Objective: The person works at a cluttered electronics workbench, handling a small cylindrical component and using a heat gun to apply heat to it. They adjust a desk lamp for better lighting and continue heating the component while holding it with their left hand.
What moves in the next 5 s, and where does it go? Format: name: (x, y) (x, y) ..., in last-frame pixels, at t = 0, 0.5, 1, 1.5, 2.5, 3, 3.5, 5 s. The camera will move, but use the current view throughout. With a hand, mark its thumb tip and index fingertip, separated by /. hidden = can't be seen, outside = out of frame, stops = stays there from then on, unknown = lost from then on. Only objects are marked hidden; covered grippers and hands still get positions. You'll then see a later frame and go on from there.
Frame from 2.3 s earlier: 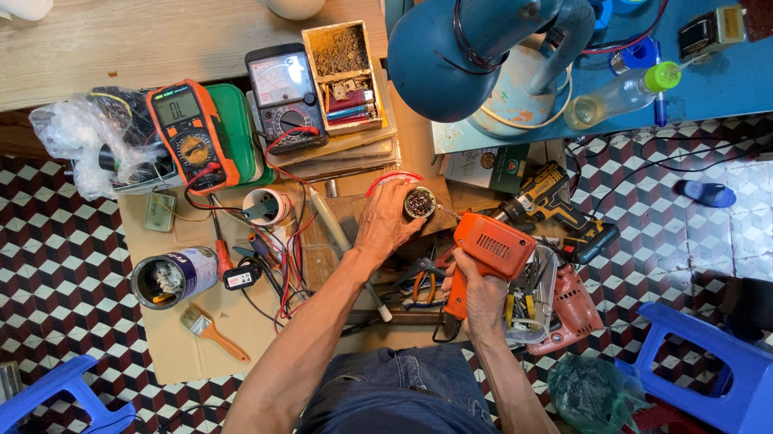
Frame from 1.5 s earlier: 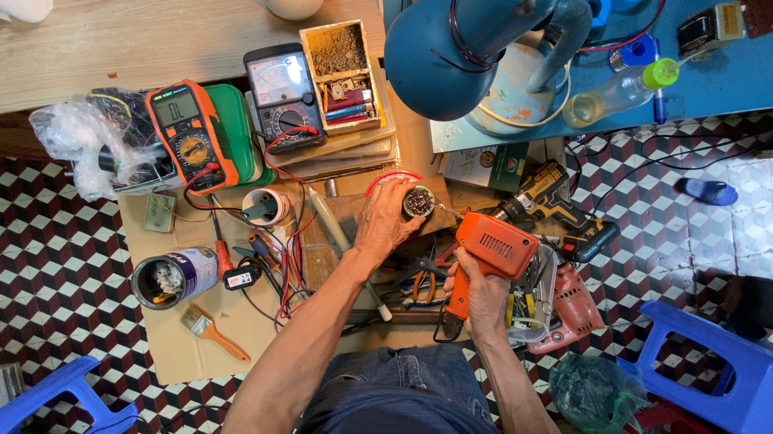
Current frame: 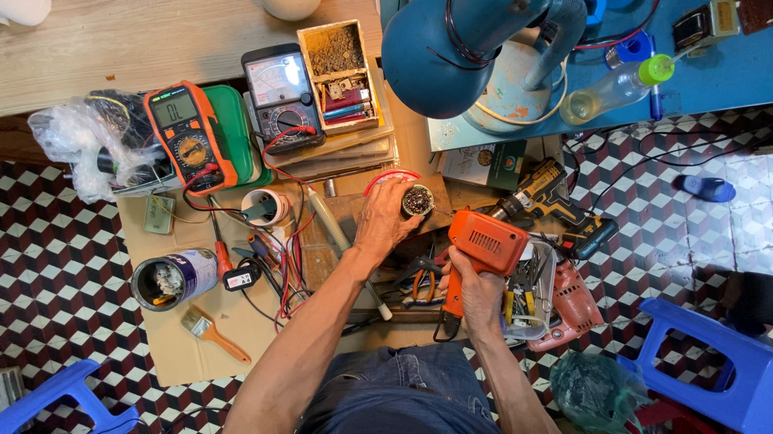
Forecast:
orange soldering gun: (483, 246) (484, 245) (482, 246) (490, 251) (496, 257) (496, 253) (491, 250) (540, 197)
left hand: (420, 219)/(411, 182) (419, 220)/(411, 181) (420, 219)/(411, 181) (418, 222)/(409, 183) (361, 244)/(369, 217) (358, 226)/(353, 217) (365, 213)/(351, 205) (449, 131)/(461, 105)
right hand: (453, 253)/(451, 250) (454, 251)/(453, 248) (452, 252)/(450, 249) (459, 257)/(457, 253) (465, 265)/(464, 257) (465, 260)/(464, 255) (461, 258)/(458, 255) (506, 201)/(502, 196)

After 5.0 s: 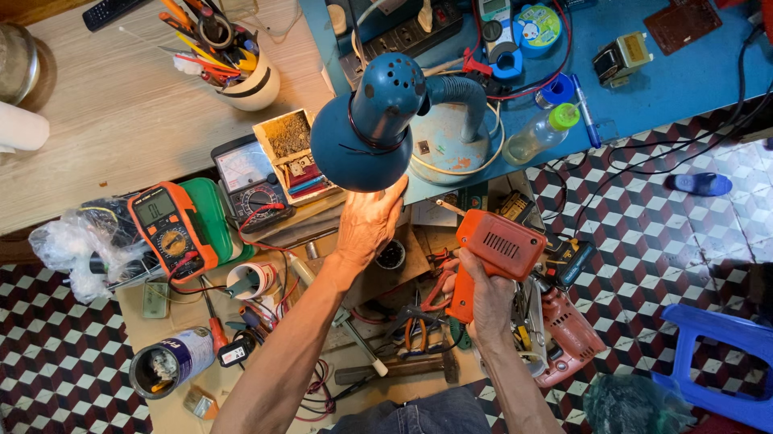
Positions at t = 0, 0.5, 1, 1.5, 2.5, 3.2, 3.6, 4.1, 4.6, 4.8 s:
orange soldering gun: (495, 247) (496, 248) (501, 253) (502, 255) (509, 272) (506, 311) (506, 314) (495, 308) (470, 292) (467, 292)
left hand: (399, 200)/(405, 177) (404, 205)/(397, 183) (414, 191)/(386, 176) (401, 185)/(384, 177) (376, 213)/(375, 216) (401, 264)/(397, 257) (404, 267)/(395, 255) (399, 260)/(396, 257) (400, 289)/(371, 245) (403, 283)/(378, 240)
right hand: (464, 256)/(463, 250) (463, 257)/(461, 250) (467, 261)/(462, 256) (469, 261)/(465, 258) (476, 278)/(473, 273) (475, 319)/(471, 314) (477, 323)/(472, 317) (464, 315)/(461, 308) (441, 302)/(442, 299) (440, 302)/(441, 300)

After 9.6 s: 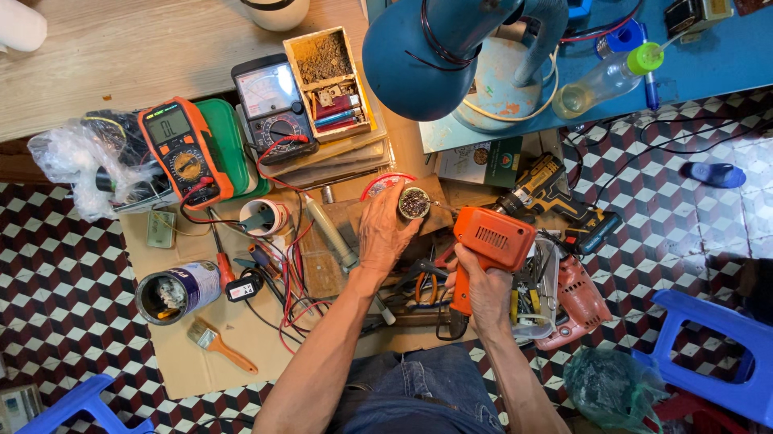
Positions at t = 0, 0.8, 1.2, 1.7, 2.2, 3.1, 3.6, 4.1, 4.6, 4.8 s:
orange soldering gun: (490, 241) (489, 243) (487, 242) (485, 244) (487, 250) (479, 249) (480, 245) (479, 246) (491, 292) (492, 313)
left hand: (419, 223)/(402, 180) (418, 222)/(401, 181) (419, 224)/(401, 181) (419, 222)/(400, 179) (418, 222)/(399, 179) (417, 221)/(398, 180) (418, 222)/(398, 180) (417, 223)/(398, 180) (403, 239)/(376, 197) (383, 263)/(358, 228)
right hand: (460, 250)/(459, 246) (459, 253)/(459, 250) (457, 252)/(457, 246) (457, 254)/(455, 251) (458, 259)/(454, 257) (451, 258)/(448, 258) (450, 257)/(449, 255) (450, 256)/(448, 254) (473, 307)/(477, 290) (488, 330)/(482, 314)

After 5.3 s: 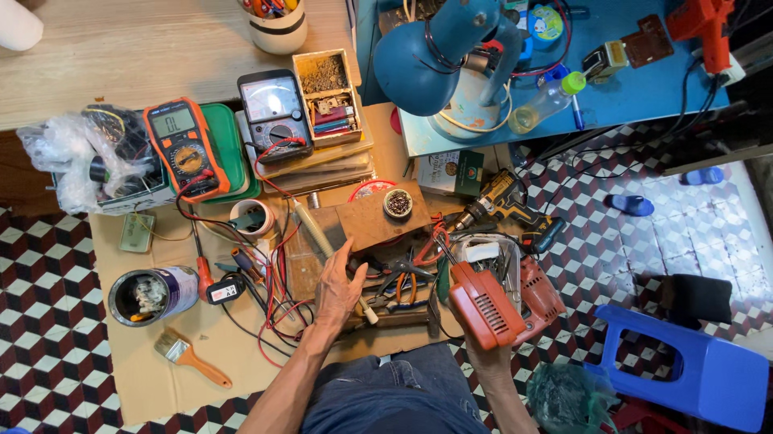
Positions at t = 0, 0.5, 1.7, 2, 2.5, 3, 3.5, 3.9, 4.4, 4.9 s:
orange soldering gun: (483, 306) (533, 280) (707, 241) outside outside (709, 85) (679, 56) (666, 40) stops
left hand: (365, 267)/(350, 240) (427, 275)/(422, 252) (483, 220)/(480, 212) (626, 233)/(638, 216) (574, 324)/(583, 299) unknown
right hand: (466, 321)/(469, 314) (510, 287)/(504, 276) (685, 246)/(660, 235) (761, 326)/(737, 313) outside (715, 95)/(689, 110) (681, 89)/(683, 82) (700, 141)/(685, 104) (461, 307)/(446, 291) (399, 260)/(417, 210)

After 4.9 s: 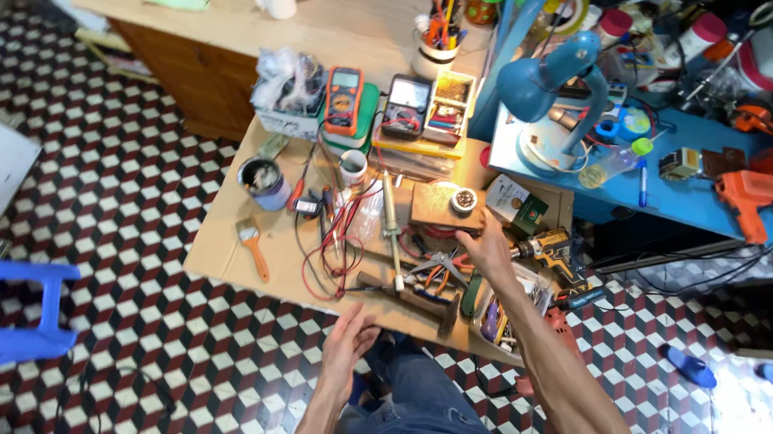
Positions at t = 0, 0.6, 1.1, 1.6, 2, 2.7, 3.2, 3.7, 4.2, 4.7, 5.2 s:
small cylindrical component: (464, 200) (472, 186) (502, 159) (457, 116) (452, 110) (446, 106) stops
brown wooden block: (448, 207) (448, 207) (448, 207) (448, 207) (448, 207) (446, 207) (444, 215) (446, 213) (429, 241) (419, 247) (419, 241)
left hand: (356, 318)/(358, 307) (347, 257)/(349, 256) (369, 192)/(371, 198) (355, 210)/(358, 216) (340, 219)/(345, 225) (408, 209)/(402, 205) (418, 199)/(416, 201) (420, 190)/(423, 190) (404, 213)/(406, 215) (393, 216)/(400, 221) (392, 210)/(398, 211)
right hand: (456, 235)/(483, 211) (463, 180)/(483, 162) (488, 143)/(511, 131) (443, 99)/(469, 85) (440, 95)/(459, 86) (469, 203)/(483, 202) (473, 205)/(469, 211) (483, 210)/(470, 216) (479, 247)/(462, 244) (468, 259)/(449, 256) (469, 252)/(451, 250)

